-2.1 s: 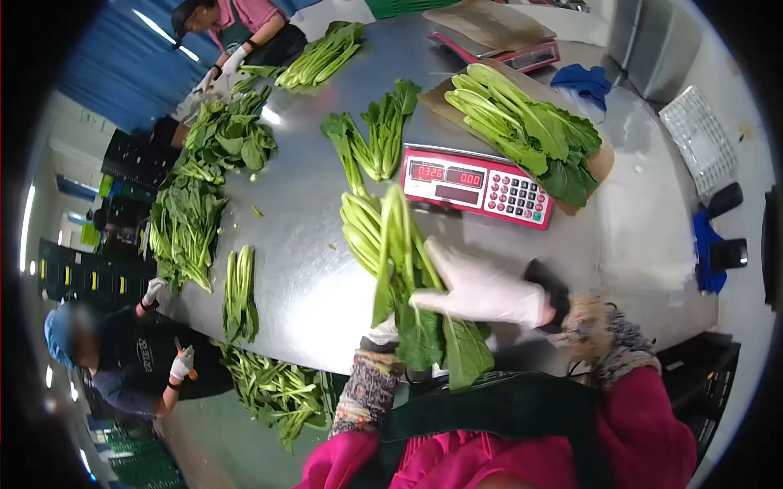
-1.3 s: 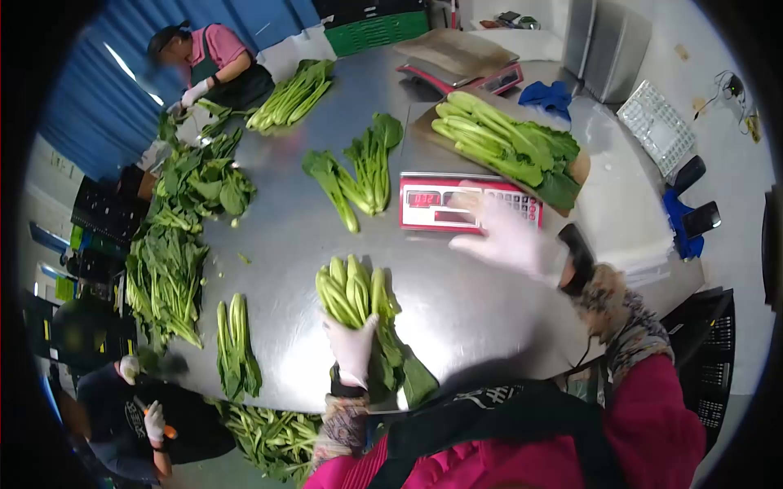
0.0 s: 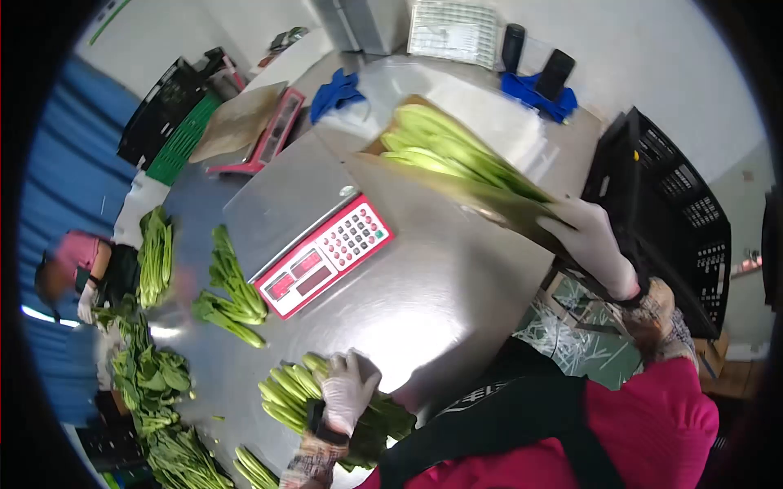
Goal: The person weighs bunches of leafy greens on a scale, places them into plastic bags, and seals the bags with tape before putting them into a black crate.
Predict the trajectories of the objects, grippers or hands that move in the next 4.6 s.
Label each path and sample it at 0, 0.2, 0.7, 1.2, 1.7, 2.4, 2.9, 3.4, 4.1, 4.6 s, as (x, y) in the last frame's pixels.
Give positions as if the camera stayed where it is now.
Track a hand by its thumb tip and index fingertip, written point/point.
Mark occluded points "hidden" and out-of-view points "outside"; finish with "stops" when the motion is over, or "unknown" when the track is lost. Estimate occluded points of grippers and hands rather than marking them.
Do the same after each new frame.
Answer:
bunch of leafy greens: (455, 153) (553, 222) (594, 261) (588, 251) (575, 243) (558, 245) (532, 275) (571, 314) (498, 226) (460, 287)
bunch of leafy greens: (324, 403) (319, 418) stops
brown plastic scoop sheet: (465, 183) (541, 240) (581, 272) (575, 265) (563, 257) (544, 256) (522, 281) (570, 233) (405, 165) (336, 145)
clear plastic bag: hidden hidden (469, 127) (468, 131) (499, 181) (551, 228) (553, 294) (583, 290) (506, 170) (484, 313)
left hand: (379, 377)/(349, 355) (377, 393)/(348, 368) (494, 187)/(485, 174) (481, 183)/(476, 179) (502, 186)/(501, 183) (498, 293)/(480, 283) (531, 317)/(554, 308) (509, 322)/(597, 271) (463, 212)/(447, 178) (522, 377)/(525, 318)
right hand: (545, 224)/(544, 210) (608, 302)/(610, 286) (628, 332)/(631, 319) (626, 324)/(630, 310) (613, 312)/(616, 296) (609, 311)/(609, 297) (580, 318)/(576, 306) (611, 328)/(627, 295) unknown

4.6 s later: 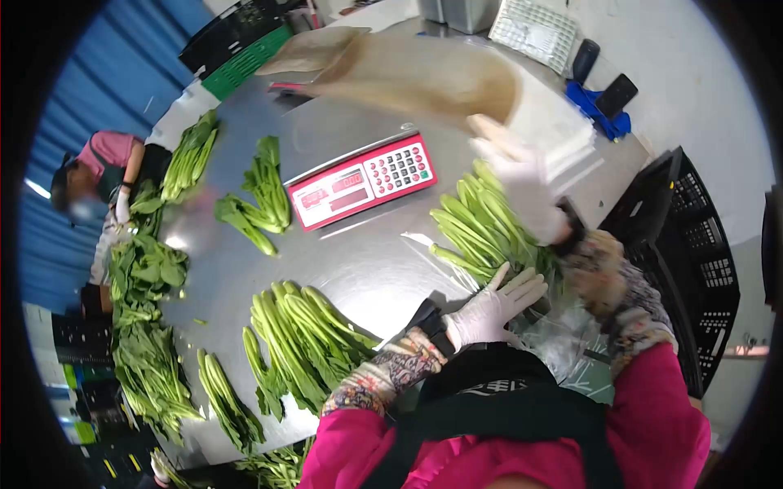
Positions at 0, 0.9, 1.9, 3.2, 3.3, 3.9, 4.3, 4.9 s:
bunch of leafy greens: (492, 232) (534, 249) (534, 249) (505, 263) (498, 260) (735, 228) (661, 232) (661, 232)
brown plastic scoop sheet: (416, 76) (367, 128) stops
clear plastic bag: (508, 263) (522, 286) (509, 284) (498, 276) (490, 271) (735, 227) (662, 232) (662, 232)
left hand: (524, 346)/(542, 286) (504, 348)/(501, 357) (479, 366)/(483, 380) (490, 306)/(486, 277) (484, 305)/(482, 278) (713, 229)/(712, 218) (554, 201)/(532, 174) (280, 351)/(287, 335)
right hand: (478, 157)/(473, 134) (596, 342)/(589, 342) (615, 394)/(611, 387) (587, 276)/(606, 252) (561, 284)/(570, 268) unknown

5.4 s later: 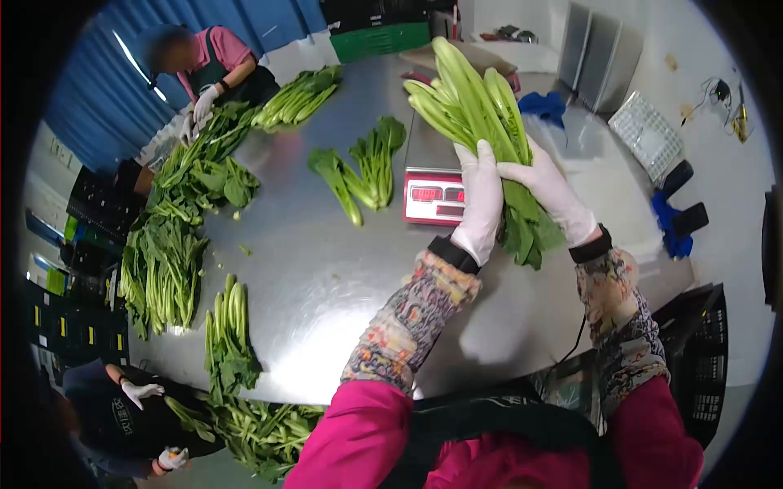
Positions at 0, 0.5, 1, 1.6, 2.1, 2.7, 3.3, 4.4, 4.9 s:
bunch of leafy greens: (487, 134) (494, 153) (489, 157) (434, 302) (621, 345) (622, 362) (622, 323) (611, 303) (700, 240)
brown plastic scoop sheet: (499, 159) (499, 159) (487, 172) (416, 294) (612, 352) (625, 341) (627, 318) (616, 321) (699, 280)
clear plastic bag: hidden hidden hidden hidden hidden (624, 212) (638, 230) (632, 287) (618, 223)
left hand: (482, 139)/(467, 122) (431, 136)/(437, 141) (450, 153)/(456, 157) (433, 327)/(444, 330) (541, 274)/(533, 259) (618, 218)/(614, 220) (635, 298)/(640, 294) (614, 342)/(622, 336) (590, 310)/(595, 287)
right hand: (500, 165)/(492, 131) (519, 127)/(520, 126) (506, 149)/(504, 122) (466, 338)/(461, 299) (607, 391)/(620, 375) (619, 409)/(632, 390) (623, 363)/(630, 345) (607, 352)/(611, 337) (686, 311)/(699, 297)

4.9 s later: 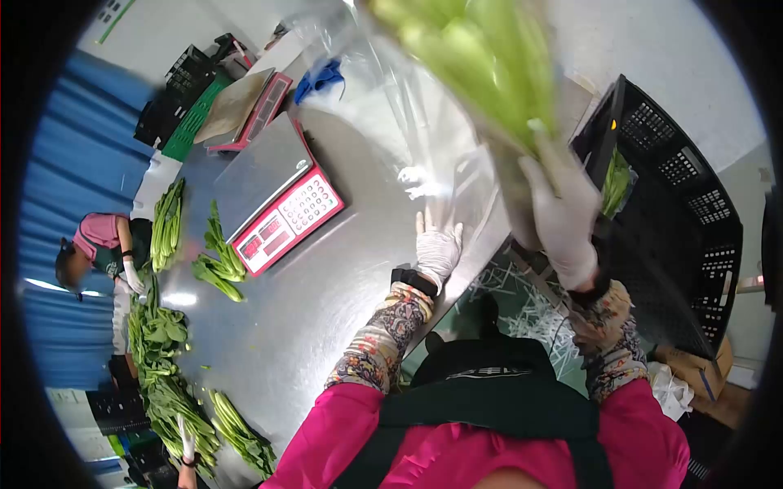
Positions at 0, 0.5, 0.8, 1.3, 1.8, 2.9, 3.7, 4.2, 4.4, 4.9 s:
bunch of leafy greens: (477, 61) (467, 189) (408, 225) (265, 334) (283, 371) (290, 353) (290, 353) (297, 360) (296, 356) (316, 382)
brown plastic scoop sheet: (489, 116) (446, 166) (373, 210) (244, 363) (161, 330) (270, 215) stops
clear plastic bag: (422, 122) (426, 134) (380, 206) (270, 350) (215, 329) (334, 358) (330, 354) (313, 358) (315, 353) (317, 376)
left hand: (460, 225)/(450, 199) (353, 199)/(385, 157) (374, 293)/(390, 247) (266, 371)/(288, 334) (243, 380)/(203, 352) (388, 395)/(402, 396) (357, 417)/(340, 402) (313, 420)/(304, 417) (325, 393)/(300, 380) (367, 378)/(357, 365)
right hand: (532, 162)/(537, 128) (522, 246)/(518, 222) (472, 276)/(461, 252) (308, 389)/(266, 369) (47, 295)/(62, 251) (406, 404)/(398, 400) (412, 298)/(386, 299) (375, 326)/(383, 330) (372, 326)/(372, 319) (298, 344)/(291, 350)

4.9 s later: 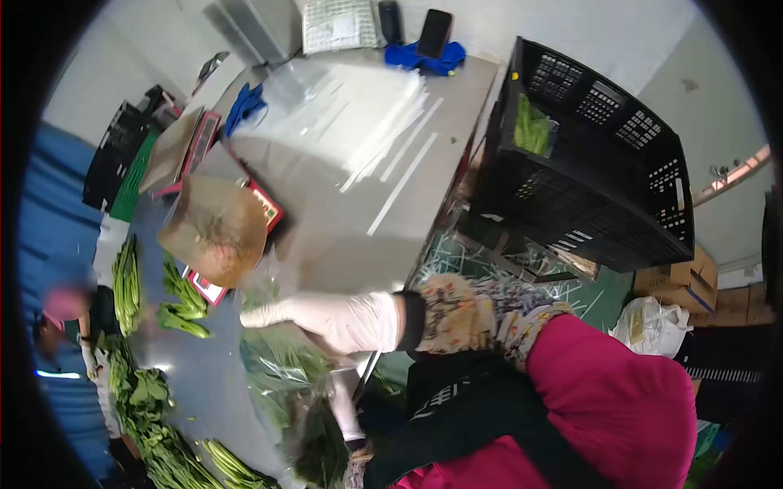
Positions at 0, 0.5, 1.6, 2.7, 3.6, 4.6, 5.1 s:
bunch of leafy greens: (291, 385) (606, 92) hidden hidden hidden hidden hidden
clear plastic bag: (291, 379) (596, 94) hidden hidden hidden hidden hidden
bunch of leafy greens: (182, 302) (182, 302) (182, 302) (154, 221) (182, 189) (192, 191) (192, 191)
bunch of leafy greens: (239, 466) (239, 466) (233, 475) (156, 338) hidden hidden hidden
single stalk of greens: hidden hidden hidden hidden hidden (141, 293) (112, 195)
left hand: (348, 381)/(334, 370) (567, 126)/(553, 102) (236, 451)/(209, 470) (161, 346)/(138, 332) (183, 199)/(173, 162) (188, 281)/(191, 272) (196, 332)/(201, 323)
right hand: (254, 319)/(249, 332) (660, 110)/(654, 101) (210, 359)/(182, 326) (185, 261)/(179, 246) (198, 156)/(199, 157) (219, 279)/(223, 288) (168, 195)/(166, 190)

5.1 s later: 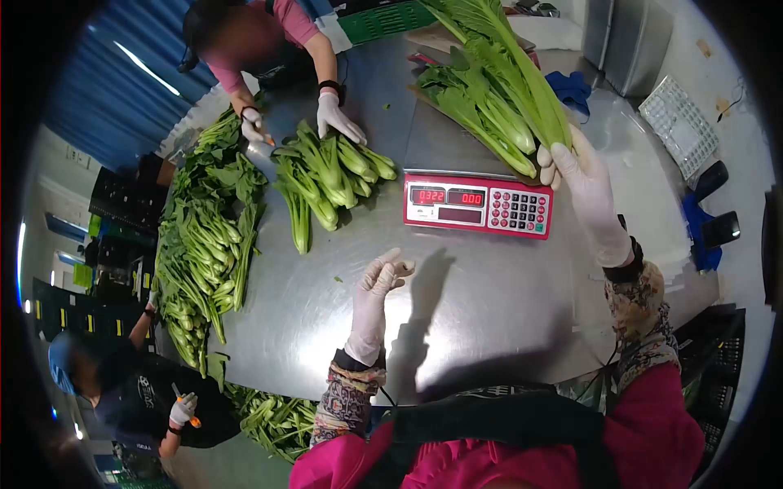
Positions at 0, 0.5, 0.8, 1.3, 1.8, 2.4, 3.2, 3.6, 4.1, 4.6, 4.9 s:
brown plastic scoop sheet: (483, 132) (483, 132) (483, 132) (432, 306) (427, 347) (582, 374) (598, 385) (589, 348) (554, 337) (561, 365) (504, 387)
clear plastic bag: hidden hidden hidden hidden hidden hidden (657, 277) (633, 338) (561, 349) (522, 425) (461, 432)
bunch of leafy greens: (480, 112) (480, 112) (482, 110) (448, 256) (440, 339) (592, 369) (608, 377) (597, 346) (566, 346) (491, 379) (444, 390)
single stalk of greens: (514, 73) (276, 190) (307, 182) hidden hidden hidden hidden hidden hidden hidden hidden
left hand: (395, 264)/(398, 250) (304, 217)/(300, 216) (417, 152)/(421, 154) (433, 271)/(410, 234) (438, 338)/(442, 309) (574, 314)/(579, 289) (627, 342)/(628, 338) (582, 419)/(589, 400) (538, 391)/(527, 355) (416, 387)/(465, 407) (376, 427)/(413, 422)
right hand: (543, 153)/(531, 132) (526, 119)/(525, 114) (501, 87)/(495, 83) (448, 294)/(449, 284) (474, 347)/(465, 338) (563, 447)/(573, 446) (588, 449)/(596, 449) (591, 427)/(595, 427) (567, 431)/(570, 423) (518, 483)/(530, 466) outside

